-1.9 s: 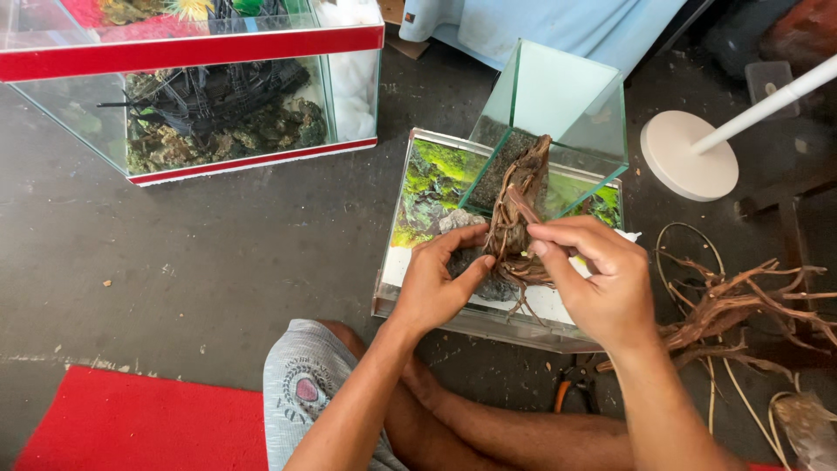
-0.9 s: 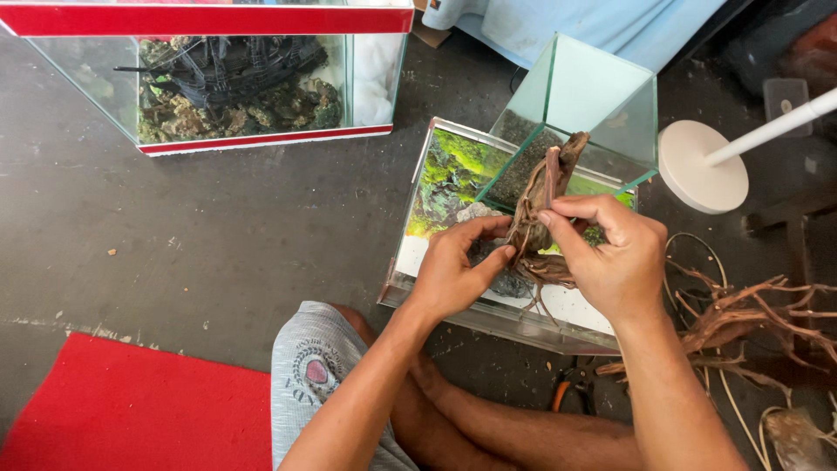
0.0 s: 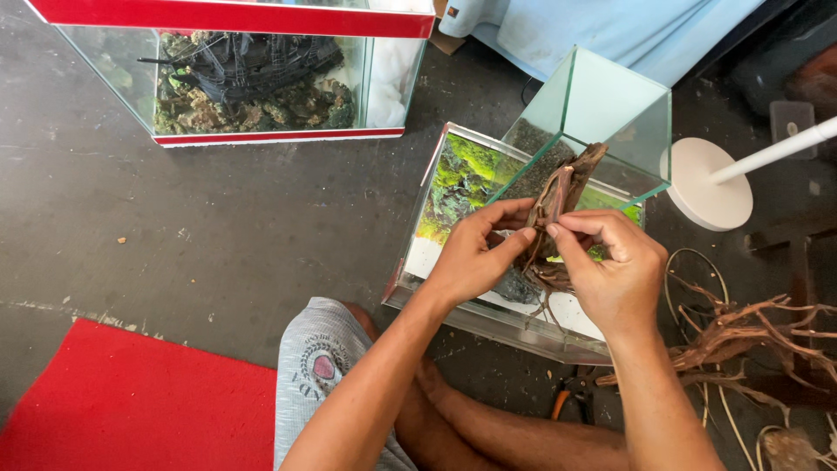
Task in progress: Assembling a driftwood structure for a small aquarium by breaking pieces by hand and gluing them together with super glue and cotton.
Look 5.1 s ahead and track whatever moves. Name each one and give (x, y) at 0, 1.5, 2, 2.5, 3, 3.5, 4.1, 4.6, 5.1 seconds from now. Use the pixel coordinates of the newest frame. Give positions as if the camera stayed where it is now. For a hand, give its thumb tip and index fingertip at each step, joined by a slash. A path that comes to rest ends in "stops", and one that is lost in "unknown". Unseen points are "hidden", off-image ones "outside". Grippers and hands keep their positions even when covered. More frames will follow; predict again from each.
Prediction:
small driftwood twig: (558, 195) (565, 198) (569, 195) (561, 185) (561, 180) (566, 180) (505, 205) (519, 200) (530, 199)
left hand: (537, 234)/(537, 206) (559, 183)/(561, 162) (561, 177)/(561, 163) (565, 191)/(555, 173) (564, 191)/(555, 186) (565, 187)/(558, 186) (510, 187)/(505, 191) (523, 192)/(519, 196) (535, 201)/(529, 196)
right hand: (556, 223)/(563, 220) (561, 225)/(571, 216) (557, 223)/(570, 210) (550, 220)/(561, 210) (583, 235)/(596, 227) (545, 248)/(559, 221) (544, 249)/(556, 227) stops

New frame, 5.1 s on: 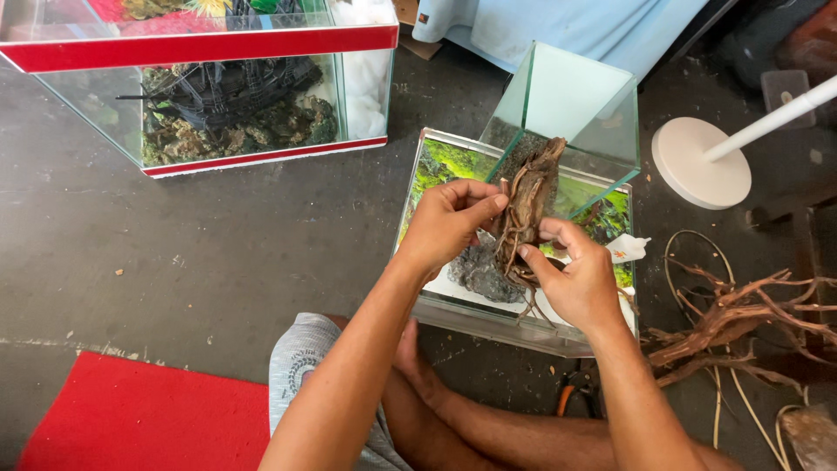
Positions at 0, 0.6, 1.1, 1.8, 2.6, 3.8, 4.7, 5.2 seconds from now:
small driftwood twig: (501, 199) (496, 203) (489, 212) (502, 205) (504, 212) (500, 200) (482, 211) (521, 230)
left hand: (505, 201)/(500, 196) (501, 206)/(499, 194) (496, 199)/(491, 191) (505, 209)/(503, 194) (505, 219)/(504, 203) (505, 203)/(502, 180) (474, 184)/(469, 165) (527, 253)/(524, 219)

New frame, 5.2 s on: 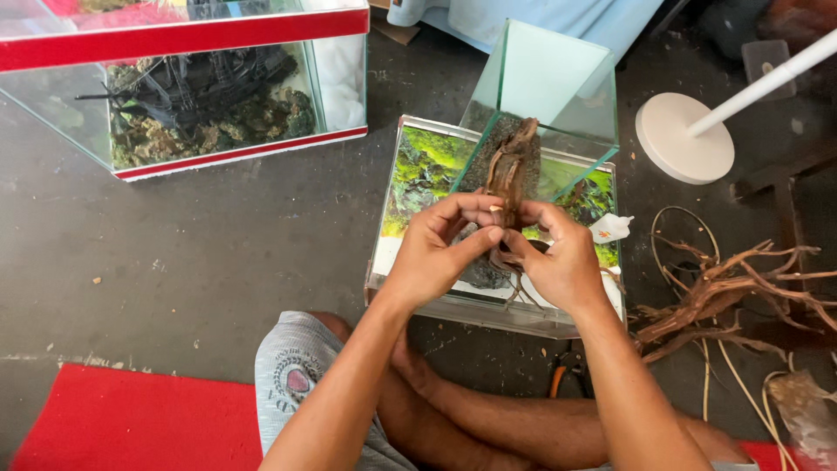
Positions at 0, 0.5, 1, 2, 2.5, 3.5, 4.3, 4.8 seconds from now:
small driftwood twig: (497, 215) (515, 226) (555, 230) (514, 230) (517, 233) (518, 258) (524, 264) (542, 269)
left hand: (505, 238)/(500, 203) (501, 228)/(495, 201) (489, 229)/(466, 186) (492, 251)/(482, 193) (491, 249)/(482, 193) (485, 250)/(481, 189) (500, 255)/(481, 190) (498, 253)/(480, 190)
right hand: (499, 234)/(509, 210) (549, 241)/(530, 225) (567, 239)/(576, 221) (515, 235)/(517, 228) (530, 247)/(523, 228) (535, 276)/(527, 256) (531, 272)/(528, 258) (547, 283)/(554, 272)

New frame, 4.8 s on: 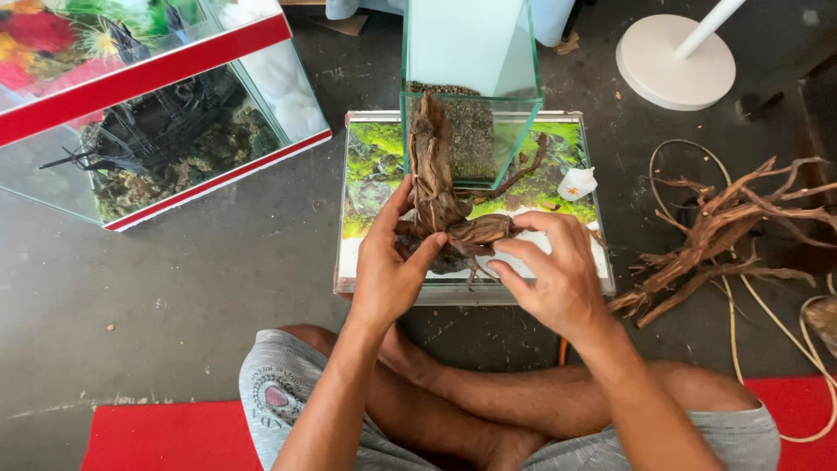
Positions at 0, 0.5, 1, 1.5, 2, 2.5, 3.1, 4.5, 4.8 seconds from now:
small driftwood twig: (487, 246) (455, 245) (456, 245) (484, 240) (456, 242) (453, 246) (459, 242) (482, 253) (485, 252)
left hand: (441, 237)/(409, 178) (427, 250)/(401, 194) (465, 258)/(411, 197) (465, 252)/(410, 196) (424, 253)/(411, 200) (419, 264)/(414, 197) (425, 258)/(416, 195) (456, 242)/(423, 195) (455, 239)/(422, 198)
right hand: (495, 258)/(497, 247) (468, 254)/(463, 245) (468, 252)/(464, 244) (504, 252)/(504, 229) (469, 250)/(466, 245) (466, 252)/(463, 247) (473, 250)/(465, 239) (474, 262)/(475, 253) (472, 261)/(472, 257)

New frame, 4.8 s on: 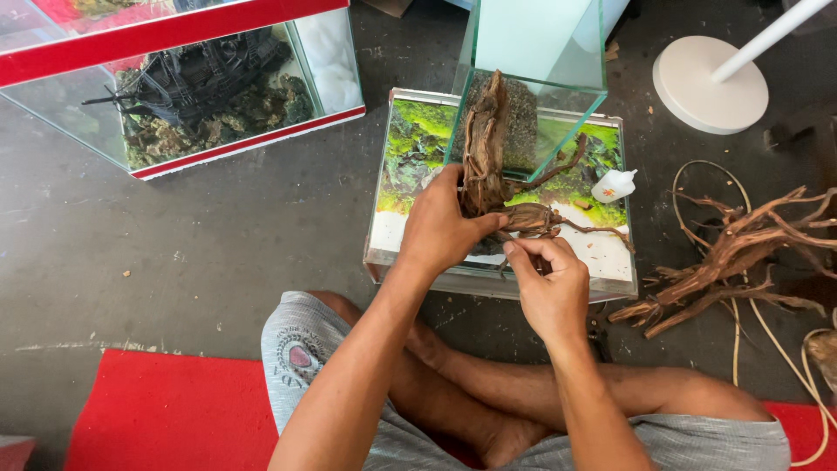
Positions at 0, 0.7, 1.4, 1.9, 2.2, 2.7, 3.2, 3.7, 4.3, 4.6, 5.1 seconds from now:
large gnarled driftwood piece: (485, 160) (488, 158) (486, 157) (487, 157) (488, 159) (489, 157) (488, 152) (427, 218) (491, 300) (467, 316) (474, 296)
small driftwood twig: (526, 238) (529, 237) (541, 250) (541, 251) (542, 252) (543, 253) (550, 249) (544, 235) (584, 237) (523, 231) (535, 227)
left hand: (504, 219)/(472, 177) (513, 222)/(473, 185) (512, 222)/(473, 187) (511, 222)/(473, 185) (513, 224)/(473, 186) (512, 223)/(473, 185) (516, 195)/(484, 150) (456, 239)/(421, 196) (427, 316)/(448, 295) (489, 273)/(457, 218) (476, 247)/(436, 220)
right hand: (512, 246)/(512, 241) (510, 242)/(512, 237) (496, 262)/(520, 253) (496, 262)/(520, 255) (495, 261)/(520, 256) (498, 263)/(521, 255) (514, 260)/(533, 250) (566, 259)/(566, 234) (567, 255)/(563, 235) (491, 260)/(489, 246) (494, 243)/(497, 229)

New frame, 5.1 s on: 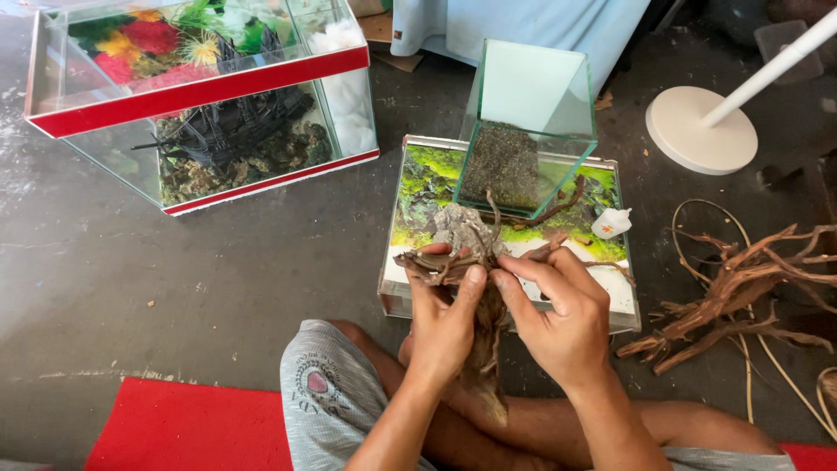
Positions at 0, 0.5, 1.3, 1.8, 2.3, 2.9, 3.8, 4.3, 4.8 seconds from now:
large gnarled driftwood piece: (481, 321) (476, 303) (475, 284) (478, 284) (478, 279) (481, 274) (477, 299) (464, 289) (481, 266)
small driftwood twig: (534, 255) (530, 253) (534, 244) (543, 247) (547, 246) (550, 242) (556, 259) (558, 254) (560, 241)
left hand: (482, 275)/(445, 251) (481, 278)/(443, 257) (504, 257)/(457, 246) (508, 255)/(468, 244) (506, 255)/(466, 244) (509, 249)/(469, 239) (465, 223)/(455, 230) (526, 220)/(487, 211) (559, 211)/(495, 173)
right hand: (498, 270)/(500, 258) (502, 278)/(497, 255) (508, 253)/(504, 249) (516, 253)/(513, 248) (519, 253)/(517, 245) (525, 246)/(521, 242) (555, 280)/(558, 277) (555, 261)/(551, 248) (531, 249)/(549, 232)

